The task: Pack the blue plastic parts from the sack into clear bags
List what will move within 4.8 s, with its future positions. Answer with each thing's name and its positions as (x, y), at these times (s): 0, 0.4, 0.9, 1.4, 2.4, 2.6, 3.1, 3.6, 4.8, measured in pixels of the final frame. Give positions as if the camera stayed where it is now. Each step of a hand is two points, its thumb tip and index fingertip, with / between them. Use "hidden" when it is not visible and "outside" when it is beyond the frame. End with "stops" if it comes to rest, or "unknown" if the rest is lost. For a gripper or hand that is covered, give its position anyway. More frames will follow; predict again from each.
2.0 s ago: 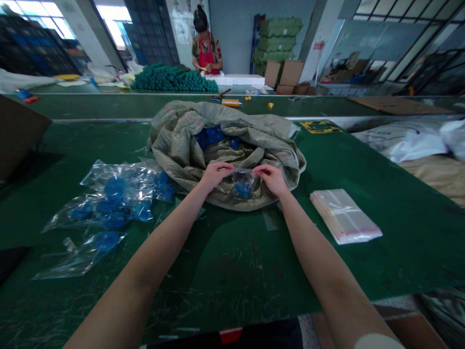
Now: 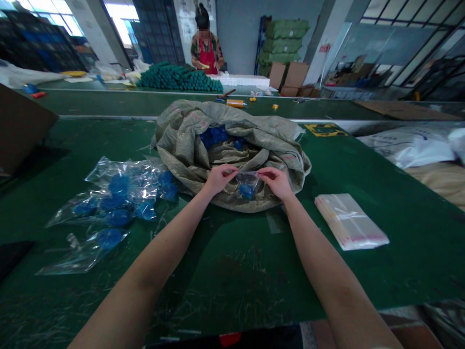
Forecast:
clear bag with blue plastic part: (247, 186) (248, 187) (247, 187) (248, 187) (243, 185) (239, 185) (235, 189) (237, 188) (239, 189)
left hand: (238, 173)/(239, 172) (238, 175)/(239, 174) (239, 175)/(238, 174) (237, 174)/(238, 173) (234, 172)/(235, 170) (230, 171)/(231, 171) (229, 174)/(230, 173) (232, 175)/(232, 172) (235, 186)/(235, 185)
right hand: (258, 176)/(259, 173) (259, 177)/(261, 174) (258, 176)/(260, 174) (258, 176)/(260, 173) (256, 171)/(256, 171) (252, 172)/(253, 171) (252, 178)/(253, 176) (251, 177)/(253, 175) (247, 186)/(247, 186)

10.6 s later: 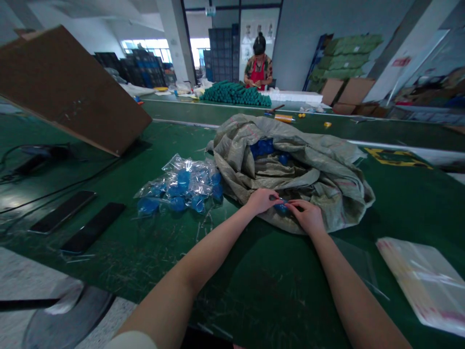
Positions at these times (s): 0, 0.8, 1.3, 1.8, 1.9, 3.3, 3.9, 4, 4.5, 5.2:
clear bag with blue plastic part: (282, 207) (280, 206) (280, 206) (280, 205) (279, 206) (267, 209) (226, 224) (216, 230) (188, 238) (187, 246)
left hand: (282, 202)/(279, 200) (278, 205)/(281, 201) (277, 205)/(281, 201) (270, 205)/(277, 191) (270, 203)/(274, 193) (262, 260)/(263, 259) outside outside outside (310, 246)/(315, 259)
right hand: (287, 205)/(287, 207) (288, 209)/(287, 210) (289, 210)/(286, 212) (292, 212)/(286, 211) (294, 211)/(288, 208) (268, 216)/(274, 206) (232, 230)/(235, 217) (222, 237)/(224, 222) (191, 243)/(195, 227) (328, 198)/(330, 170)

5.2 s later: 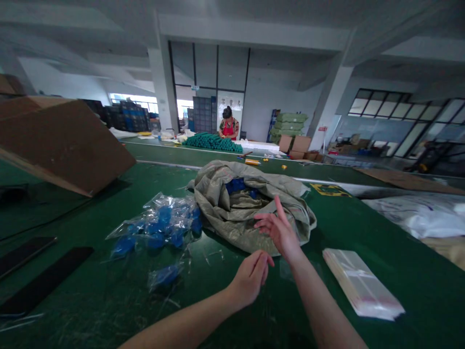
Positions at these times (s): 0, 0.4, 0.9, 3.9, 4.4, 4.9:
left hand: (264, 252)/(271, 265) (270, 268)/(271, 261) (264, 266)/(273, 264) unknown
right hand: (270, 216)/(273, 200) (259, 238)/(256, 233) (257, 245)/(249, 259) (413, 330)/(394, 330) unknown

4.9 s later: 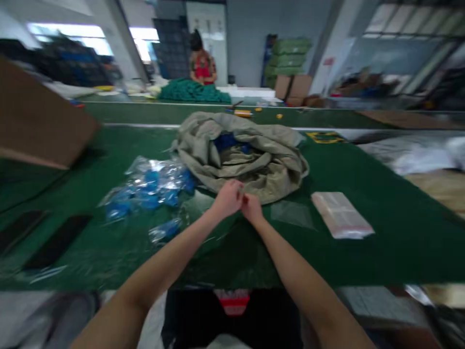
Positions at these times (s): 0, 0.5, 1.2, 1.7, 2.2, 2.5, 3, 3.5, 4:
clear bag with blue plastic part: (166, 231) (173, 226) (202, 200) (222, 204) (214, 189) (216, 186) (218, 184) (205, 205) (204, 205)
left hand: (241, 198)/(244, 194) (177, 234)/(178, 218) (199, 203)/(204, 185) (220, 205)/(223, 191) (213, 184)/(216, 182) (216, 180)/(219, 178) (218, 177)/(223, 177) (208, 201)/(209, 189) (205, 193)/(206, 195)
right hand: (243, 200)/(245, 203) (238, 199)/(245, 207) (236, 198)/(243, 206) (230, 203)/(231, 203) (219, 239)/(215, 236) (217, 240)/(219, 237) (229, 215)/(240, 215) (240, 206)/(247, 206) (242, 210)/(246, 208)

